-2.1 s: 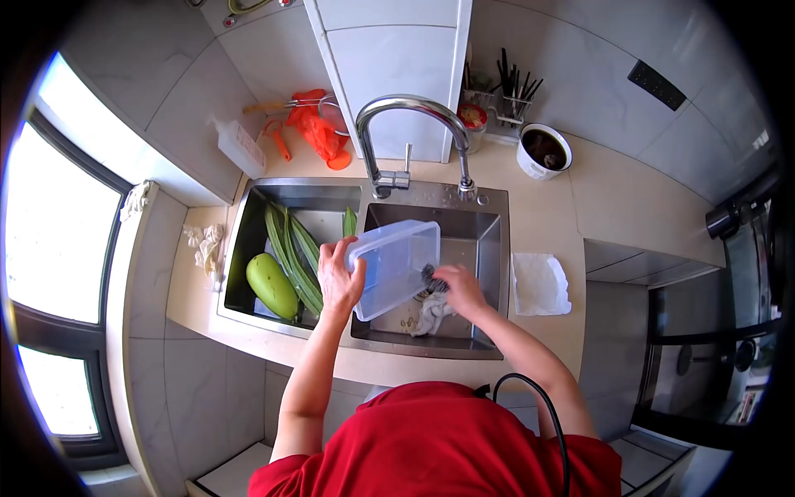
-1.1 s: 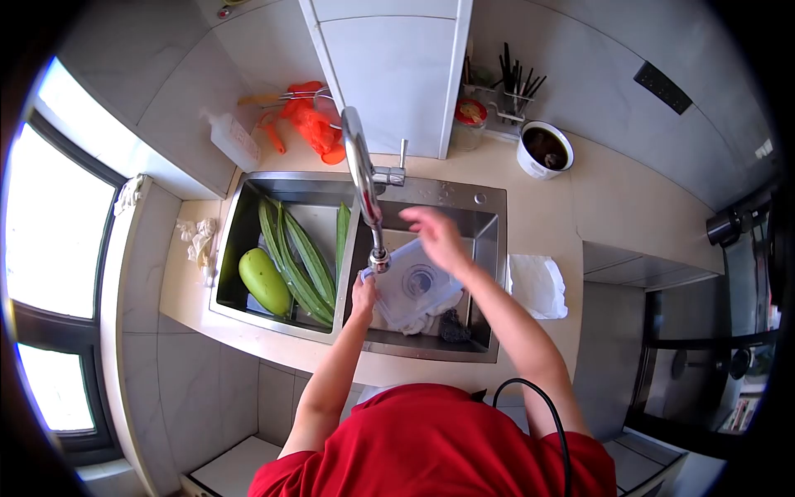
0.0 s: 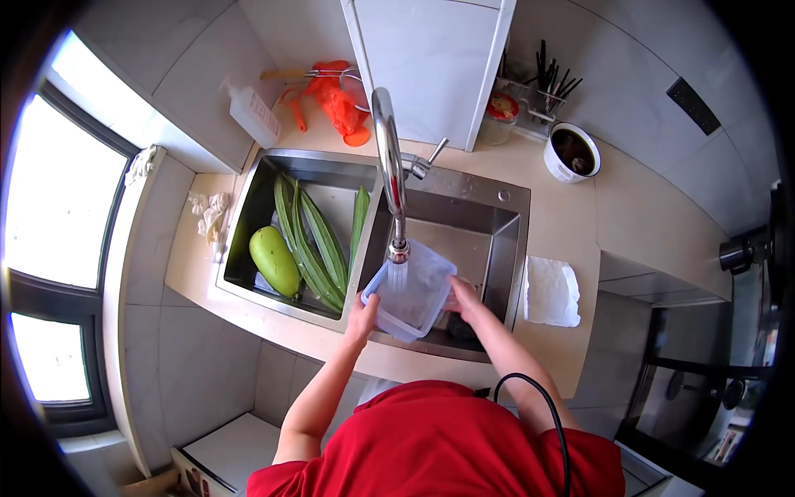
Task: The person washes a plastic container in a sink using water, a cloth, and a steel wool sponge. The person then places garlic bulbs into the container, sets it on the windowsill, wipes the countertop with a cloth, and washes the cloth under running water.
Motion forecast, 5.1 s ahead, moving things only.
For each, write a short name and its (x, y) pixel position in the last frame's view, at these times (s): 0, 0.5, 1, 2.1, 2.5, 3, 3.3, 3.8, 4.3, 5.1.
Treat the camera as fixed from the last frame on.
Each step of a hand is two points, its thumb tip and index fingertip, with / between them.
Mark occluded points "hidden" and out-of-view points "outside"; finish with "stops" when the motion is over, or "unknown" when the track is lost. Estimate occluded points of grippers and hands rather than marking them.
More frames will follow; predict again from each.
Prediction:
clear plastic container: (410, 291) (416, 298) (433, 259) (410, 269) (401, 268) (416, 281) (414, 284) (419, 278) (415, 282) (426, 276)
small white dishcloth: (441, 313) (441, 313) (441, 313) (452, 291) (457, 255) (411, 254) (409, 236) (428, 229) (408, 231) (459, 286)
left hand: (375, 295)/(371, 291) (383, 311)/(385, 308) (416, 291)/(398, 273) (394, 274)/(400, 262) (395, 272)/(396, 265) (412, 277)/(419, 269) (414, 283)/(420, 270) (417, 293)/(425, 271) (418, 276)/(421, 258) (402, 277)/(411, 264)
right hand: (446, 276)/(445, 280) (449, 272)/(446, 270) (450, 244)/(473, 227) (437, 307)/(437, 298) (467, 272)/(473, 266) (423, 253)/(422, 234) (434, 245)/(425, 230) (444, 225)/(444, 216) (411, 267)/(412, 254) (459, 272)/(458, 269)

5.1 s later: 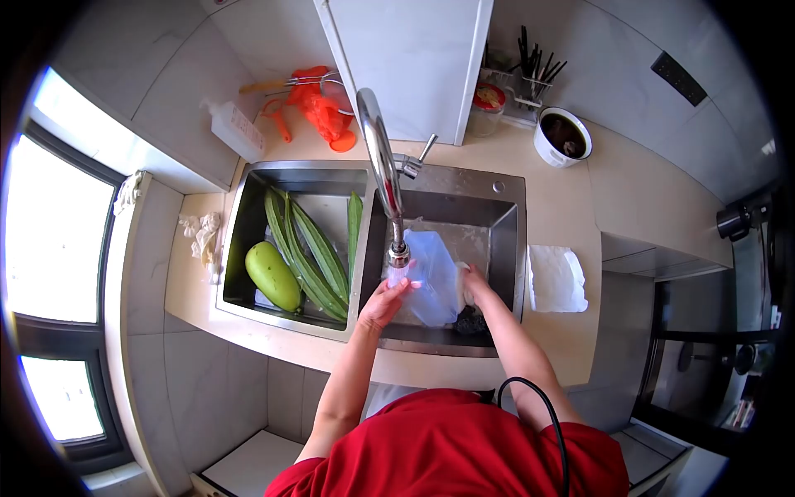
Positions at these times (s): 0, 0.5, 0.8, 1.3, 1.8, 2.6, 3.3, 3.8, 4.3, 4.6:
clear plastic container: (429, 277) (425, 268) (422, 274) (421, 268) (434, 287) (432, 271) (422, 272) (422, 269) (430, 272) (420, 264)
small white dishcloth: (463, 283) (433, 254) (461, 292) (488, 311) (484, 309) (471, 312) (459, 259) (411, 288) (417, 288) (409, 304)
left hand: (405, 280)/(412, 266) (408, 266)/(418, 257) (392, 274)/(399, 257) (415, 250)/(418, 242) (397, 294)/(386, 284) (399, 304)/(391, 275) (399, 307)/(383, 275) (397, 303)/(380, 271) (412, 306)/(397, 287) (404, 300)/(387, 274)
right hand: (460, 268)/(459, 265) (434, 272)/(441, 257) (468, 287)/(472, 274) (438, 293)/(450, 255) (459, 291)/(457, 282) (472, 265)/(463, 261) (463, 266)/(462, 249) (423, 297)/(424, 290) (411, 264)/(408, 254) (409, 297)/(403, 292)

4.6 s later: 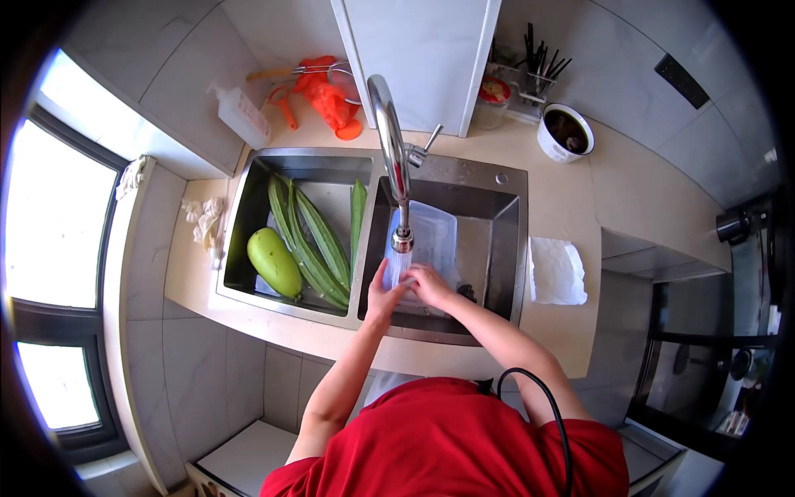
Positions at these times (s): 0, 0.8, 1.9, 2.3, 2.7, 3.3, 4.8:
clear plastic container: (422, 251) (422, 276) (474, 240) (429, 262) (429, 260) (431, 271) (396, 257)
small white dishcloth: (411, 291) (476, 281) stops
white paper towel sheet: (556, 271) (556, 271) (556, 271) (556, 271) (556, 271) (556, 271) (505, 267)
left hand: (406, 286)/(389, 261) (397, 298)/(394, 288) (431, 234)/(415, 208) (406, 279)/(399, 257) (403, 288)/(394, 255) (402, 291)/(406, 280) (380, 306)/(355, 267)
right hand: (410, 284)/(405, 279) (446, 281)/(444, 279) (485, 257)/(511, 227) (455, 276)/(454, 264) (466, 240)/(473, 224) (456, 168)/(448, 167) (535, 271)/(531, 258)

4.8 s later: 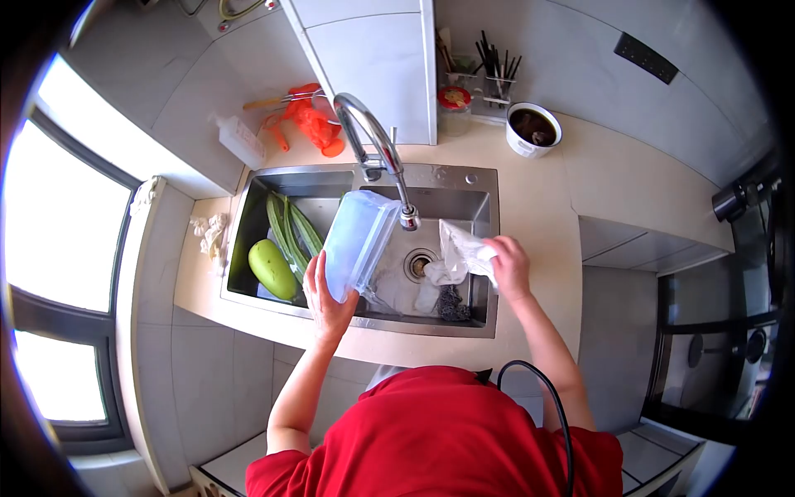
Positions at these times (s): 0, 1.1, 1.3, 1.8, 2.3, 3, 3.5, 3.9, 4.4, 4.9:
clear plastic container: (358, 245) (353, 294) (337, 302) (340, 303) (346, 290) (313, 294) (336, 306) (331, 294) (272, 267) (242, 256)
white paper towel sheet: (466, 253) hidden hidden hidden hidden hidden hidden (429, 259) stops
round garlic bulb: (217, 224) (217, 224) (217, 224) (217, 224) (217, 224) (217, 224) (217, 224) (217, 224) (219, 220) (196, 229)
left hand: (348, 290)/(321, 252) (328, 325)/(342, 326) (314, 325)/(325, 328) (318, 315)/(327, 320) (320, 303)/(318, 279) (245, 287)/(259, 249) (262, 290)/(283, 263) (222, 242)/(212, 231) (221, 226)/(215, 212) (190, 241)/(189, 214)
right hand: (496, 255)/(489, 242) (411, 341)/(367, 325) (395, 350)/(353, 334) (396, 345)/(362, 324) (404, 326)/(379, 293) (399, 289)/(389, 263) (412, 301)/(398, 291) (378, 288)/(370, 280) (292, 270)/(305, 261) (262, 250)/(269, 245)

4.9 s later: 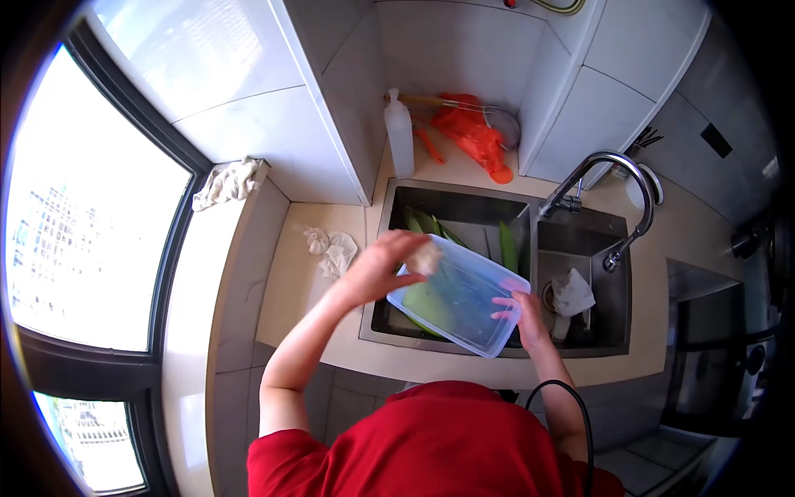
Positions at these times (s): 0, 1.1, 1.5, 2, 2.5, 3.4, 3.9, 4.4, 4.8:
clear plastic container: (460, 294) (466, 297) (458, 293) (466, 300) (435, 320) (180, 285) (198, 224) (182, 254) (200, 224)
round garlic bulb: (422, 258) (446, 275) (442, 272) (439, 281) (400, 330) (155, 309) (176, 252) (161, 280) (180, 253)
garlic bulb with stem: (317, 240) (315, 238) (391, 233) (494, 306) (447, 345) (179, 292) (193, 222) (176, 246) (196, 220)
off-white cleaning rag: (227, 183) (227, 183) (227, 183) (227, 183) (227, 183) (223, 176) (371, 235) (237, 170) (305, 188)
left hand: (421, 278)/(429, 237) (325, 240)/(309, 236) (396, 255)/(386, 219) (477, 313)/(499, 297) (386, 355)/(373, 322) (144, 329)/(145, 315) (164, 262)/(172, 259) (147, 295)/(157, 292) (168, 261)/(174, 259)
right hand: (515, 291)/(504, 283) (524, 302)/(511, 289) (517, 297)/(507, 285) (531, 300)/(518, 284) (503, 296)/(480, 289) (223, 162)/(229, 156) (385, 208)/(375, 196) (229, 192)/(214, 189) (298, 175)/(286, 171)

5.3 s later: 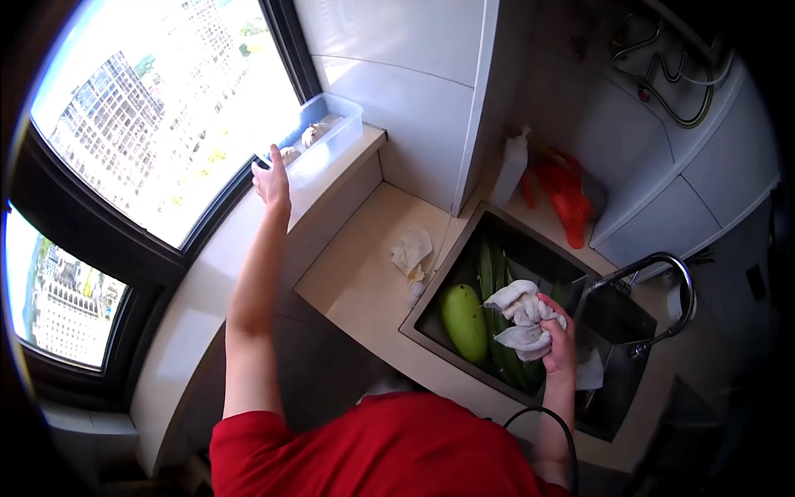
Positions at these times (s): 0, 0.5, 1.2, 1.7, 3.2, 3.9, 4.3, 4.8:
off-white cleaning rag: (524, 319) (521, 341) (478, 322) (462, 313) (422, 222) (350, 242) (354, 234) (377, 266)
white pump dispenser head with tube: (416, 290) (358, 260) (230, 190) (236, 174) (248, 192) stops
crumpled stained tissue: (411, 252) (411, 252) (411, 252) (411, 252) (298, 290) (303, 298) (285, 310) (325, 268)
left hand: (275, 150)/(256, 162) (430, 283)/(423, 272) (227, 210)/(221, 200) (238, 177)/(237, 170) (290, 293)/(294, 282) (294, 299)/(297, 291) (277, 312)/(279, 303) (319, 271)/(321, 263)
right hand: (545, 323)/(539, 298) (535, 345)/(526, 321) (496, 322)/(484, 298) (481, 315)/(473, 291) (403, 227)/(409, 208) (345, 262)/(336, 246) (345, 251)/(336, 237) (374, 291)/(365, 281)

